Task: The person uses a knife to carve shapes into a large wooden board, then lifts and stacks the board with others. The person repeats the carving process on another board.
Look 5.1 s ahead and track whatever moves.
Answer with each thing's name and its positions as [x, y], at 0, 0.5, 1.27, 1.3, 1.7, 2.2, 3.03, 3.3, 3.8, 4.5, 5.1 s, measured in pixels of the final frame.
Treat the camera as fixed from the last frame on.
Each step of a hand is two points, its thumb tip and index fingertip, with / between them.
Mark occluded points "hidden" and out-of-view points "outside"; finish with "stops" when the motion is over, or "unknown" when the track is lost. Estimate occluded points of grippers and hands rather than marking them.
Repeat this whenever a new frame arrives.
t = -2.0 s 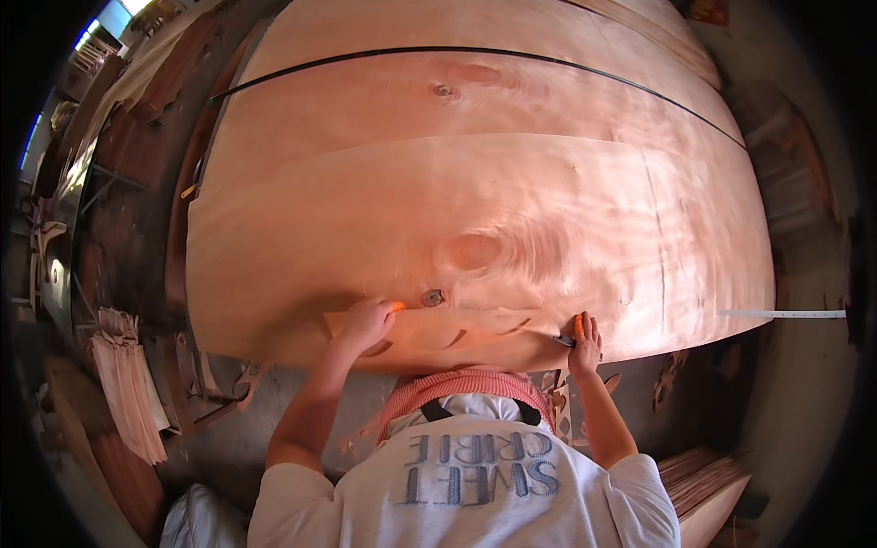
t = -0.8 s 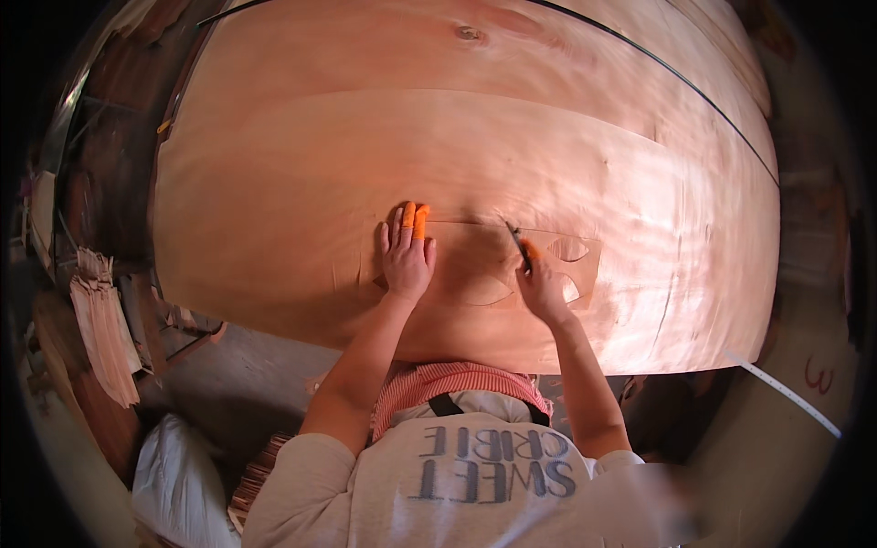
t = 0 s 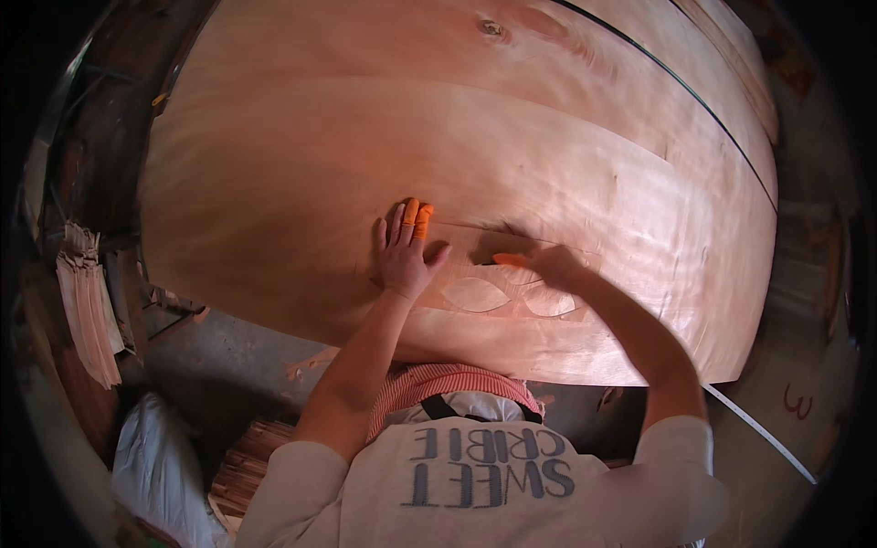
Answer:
black utility knife: [499, 260] [477, 232] [530, 285] [534, 285] [539, 257] [552, 348] [418, 297] [409, 293] [481, 288] [449, 272] [511, 301]
veneer scrap with leaf-shaped cutouts: [486, 271] [482, 274] [482, 270] [482, 269] [477, 268] [444, 322] [481, 299] [482, 299] [476, 305] [481, 305] [470, 298]
left hand: [444, 245]/[426, 209] [446, 248]/[427, 209] [445, 246]/[427, 207] [445, 247]/[426, 207] [440, 244]/[423, 207] [383, 298]/[377, 287] [382, 276]/[374, 250] [382, 278]/[387, 256] [398, 286]/[389, 258] stops
right hand: [538, 267]/[500, 255] [523, 228]/[477, 228] [535, 305]/[537, 301] [538, 301]/[541, 290] [550, 269]/[555, 261] [556, 355]/[563, 350] [433, 324]/[428, 315] [424, 322]/[417, 300] [524, 289]/[483, 287] [481, 290]/[458, 272] [507, 321]/[524, 301]

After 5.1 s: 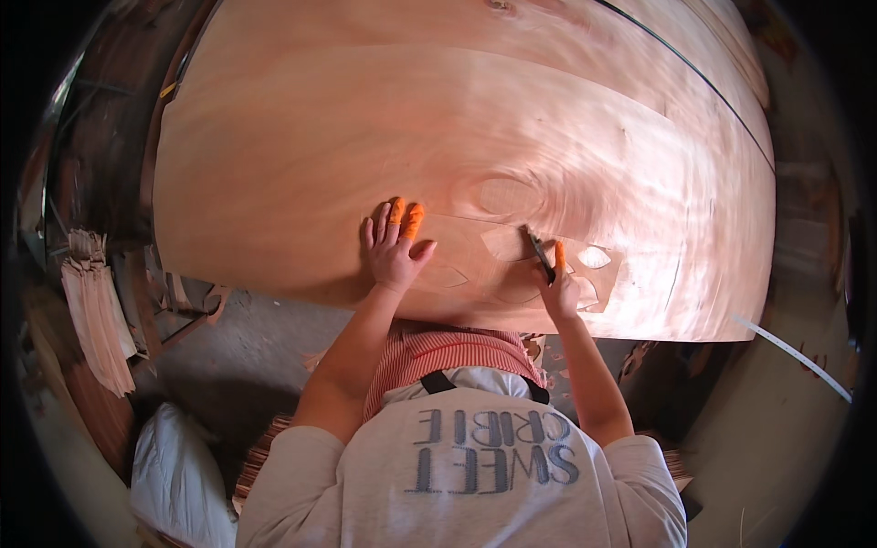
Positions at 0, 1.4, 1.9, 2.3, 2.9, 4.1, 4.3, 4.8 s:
black utility knife: [540, 253] [647, 365] [787, 356] [762, 386] [687, 314] [636, 355] [614, 330] [515, 242]
veneer scrap with leaf-shaped cutouts: [493, 264] [558, 377] [558, 377] [558, 377] [558, 377] hidden hidden hidden
long white tape strip: [799, 356] [799, 356] [807, 371] [778, 390] [767, 332] [763, 351] stops
short length of white tape: hidden hidden hidden hidden hidden [582, 391] [571, 374] [494, 252]
left hand: [430, 242]/[418, 212] [471, 368]/[473, 339] [486, 363]/[487, 344] [476, 362]/[475, 342] [476, 353]/[474, 336] [497, 302]/[490, 263] [453, 286]/[449, 249] [459, 289]/[459, 249]
right hand: [538, 274]/[553, 253] [639, 368]/[642, 361] [787, 348]/[786, 338] [765, 368]/[765, 357] [695, 297]/[693, 293] [607, 370]/[602, 349] [588, 341]/[581, 336] [497, 255]/[494, 247]

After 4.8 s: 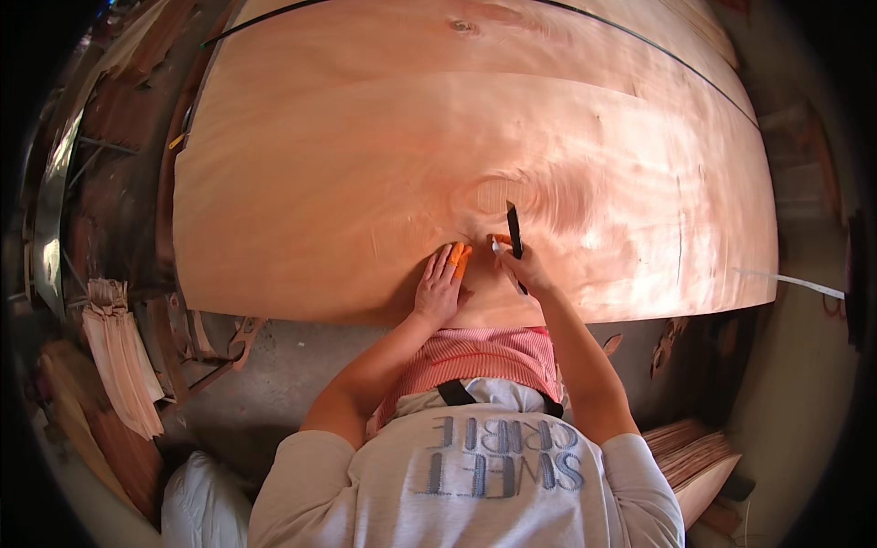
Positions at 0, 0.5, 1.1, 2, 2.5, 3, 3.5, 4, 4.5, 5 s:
black utility knife: [515, 238] [510, 232] [495, 232] [501, 273] [514, 253] [451, 237] [455, 244] [573, 209] [558, 205] [545, 213]
short length of white tape: [497, 251] [495, 249] [483, 248] [477, 255] [487, 257] [438, 254] [446, 253] [553, 205] [535, 203] [532, 218]
left hand: [471, 293]/[464, 254] [471, 292]/[464, 252] [464, 293]/[463, 255] [473, 295]/[485, 258] [453, 296]/[456, 261] [424, 292]/[419, 263] [435, 292]/[431, 246] [485, 237]/[481, 204] [516, 240]/[514, 201] [515, 246]/[518, 211]
right hand: [500, 253]/[497, 247] [499, 249]/[497, 242] [484, 248]/[486, 242] [500, 286]/[504, 287] [503, 270]/[501, 272] [444, 256]/[447, 257] [463, 255]/[469, 255] [559, 213]/[554, 214] [544, 212]/[540, 217] [544, 223]/[545, 227]

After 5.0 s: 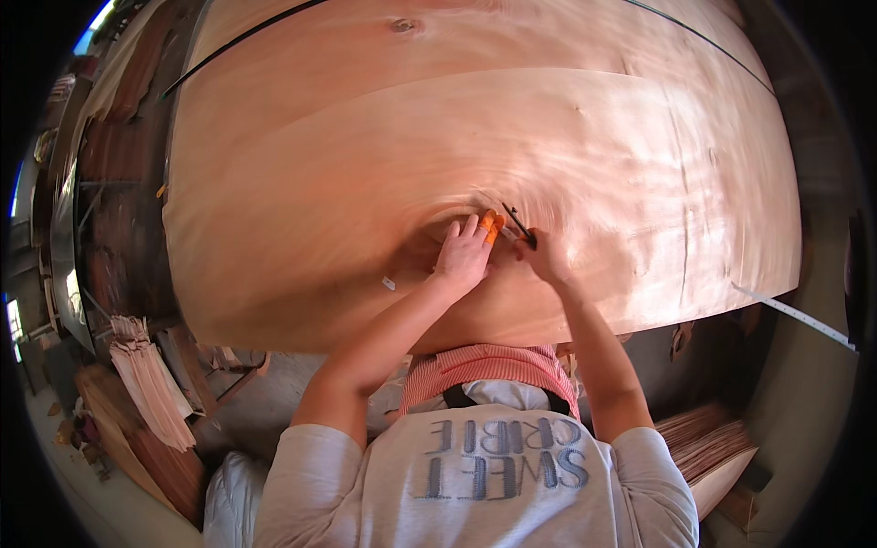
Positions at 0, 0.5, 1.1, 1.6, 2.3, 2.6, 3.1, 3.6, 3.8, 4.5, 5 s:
black utility knife: [521, 227] [482, 214] [448, 219] [482, 189] [498, 225] [514, 233] [510, 305] [408, 313] [400, 306] [292, 294] [306, 305]
short length of white tape: [508, 233] [465, 227] [445, 232] [478, 208] [479, 236] [473, 237] [476, 238] [476, 238] [476, 238] hidden hidden
left hand: [488, 268]/[489, 229] [456, 274]/[450, 240] [441, 266]/[428, 225] [455, 235]/[458, 213] [457, 249]/[458, 221] [478, 283]/[477, 250] [344, 294]/[338, 276] [333, 404]/[322, 390] [336, 436]/[324, 423] [252, 419]/[243, 406] [210, 346]/[206, 334]
right hand: [520, 240]/[523, 243] [475, 238]/[478, 239] [451, 234]/[454, 230] [475, 209]/[479, 215] [486, 240]/[490, 249] [502, 241]/[501, 258] [508, 309]/[503, 297] [422, 302]/[405, 282] [414, 303]/[400, 282] [304, 301]/[290, 275] [312, 309]/[304, 285]

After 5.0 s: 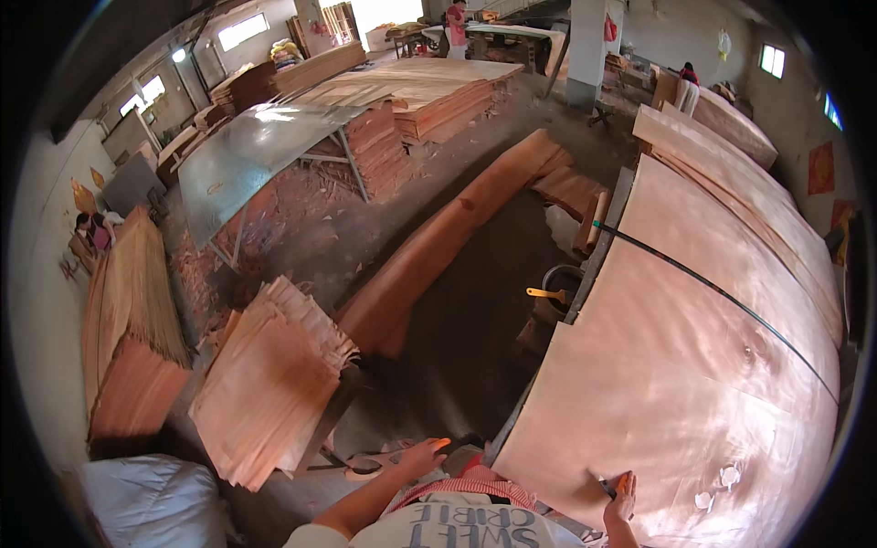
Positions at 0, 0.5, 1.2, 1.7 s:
black utility knife: [610, 489] [598, 485] [536, 431] [562, 412]
long black straightedge: [733, 300] [733, 300] [717, 331] [694, 436]
left hand: [439, 460]/[442, 444] [498, 320]/[499, 313] [604, 263]/[601, 256] [529, 358]/[527, 362]
right hand: [617, 494]/[623, 474] [598, 496]/[613, 483] [532, 448]/[554, 444] [559, 421]/[567, 418]

